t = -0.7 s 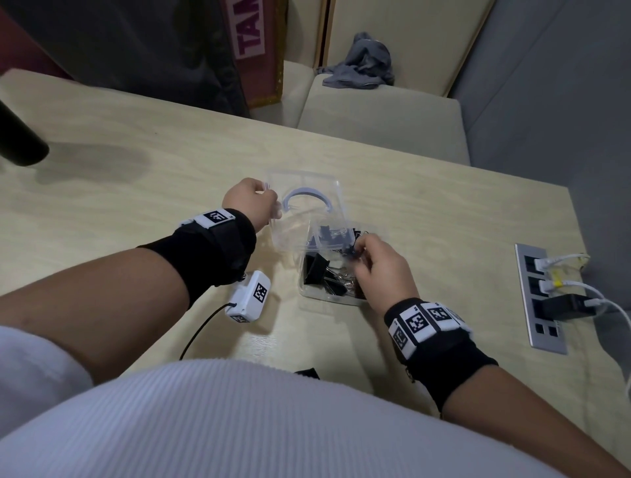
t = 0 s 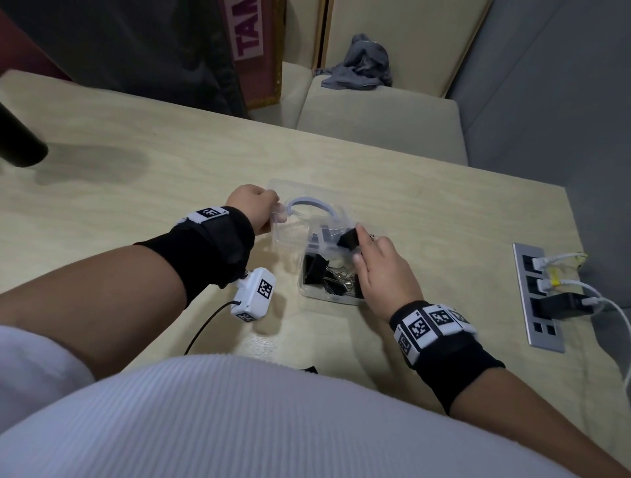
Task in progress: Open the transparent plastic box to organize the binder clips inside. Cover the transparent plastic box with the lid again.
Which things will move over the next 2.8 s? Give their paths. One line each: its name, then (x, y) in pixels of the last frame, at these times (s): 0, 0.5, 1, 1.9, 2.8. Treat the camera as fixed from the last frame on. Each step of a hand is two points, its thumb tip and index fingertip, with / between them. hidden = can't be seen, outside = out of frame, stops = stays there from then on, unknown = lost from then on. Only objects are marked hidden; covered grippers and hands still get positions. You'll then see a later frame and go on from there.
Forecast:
transparent plastic lid with handle: (310, 216) (294, 199) (304, 206) (349, 253) (348, 258)
black binder clip: (348, 239) (348, 259) (338, 265) hidden hidden
left hand: (271, 196)/(280, 202) (254, 174)/(258, 178) (261, 182)/(266, 182) (315, 232)/(301, 231) (317, 240)/(299, 236)
right hand: (357, 255)/(357, 224) (362, 270)/(359, 238) (349, 277)/(351, 250) (391, 252)/(392, 249) (392, 267)/(394, 248)

